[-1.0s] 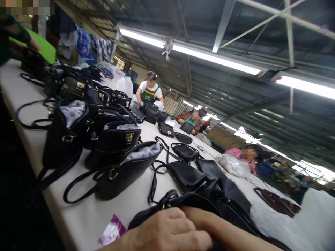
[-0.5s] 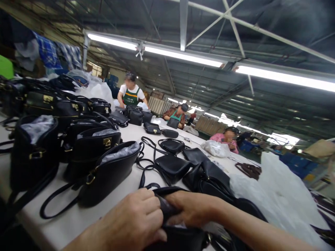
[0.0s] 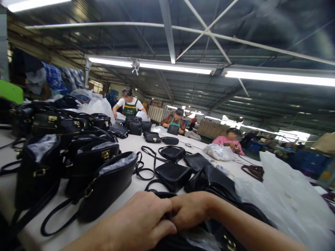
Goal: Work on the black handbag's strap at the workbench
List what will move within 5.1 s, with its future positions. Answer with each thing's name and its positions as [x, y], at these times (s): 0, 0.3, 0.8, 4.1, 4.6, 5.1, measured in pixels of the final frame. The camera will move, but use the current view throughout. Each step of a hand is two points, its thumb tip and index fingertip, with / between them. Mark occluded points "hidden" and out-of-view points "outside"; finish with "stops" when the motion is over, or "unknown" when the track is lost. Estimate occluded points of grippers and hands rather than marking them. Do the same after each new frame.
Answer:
black handbag with plastic stuffing: [181, 236] [166, 239] [169, 245] [114, 190] stops
flat black handbag with strap: [173, 175] [173, 175] [173, 175] [175, 169] [170, 193] [175, 198]
left hand: [170, 229]/[167, 229] [163, 236]/[171, 242] [176, 227]/[172, 230] [155, 199]/[161, 185] [151, 172]/[158, 173] [168, 208]/[176, 195]
right hand: [172, 234]/[164, 232] [197, 234]/[185, 231] [194, 230]/[182, 226] [173, 170]/[170, 173] unknown

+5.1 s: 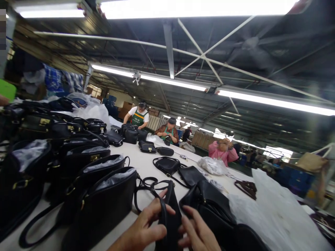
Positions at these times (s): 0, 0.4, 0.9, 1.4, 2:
flat black handbag with strap: [170, 218] [171, 223] [166, 219] [174, 232] [165, 220]
left hand: [165, 231]/[172, 215] outside/[168, 236] [165, 235]/[165, 220] outside/[167, 229] [161, 228]/[167, 203]
right hand: [182, 215]/[179, 207] [154, 194]/[165, 193] [195, 170]/[196, 172] [179, 220]/[173, 204] [169, 222]/[169, 205]

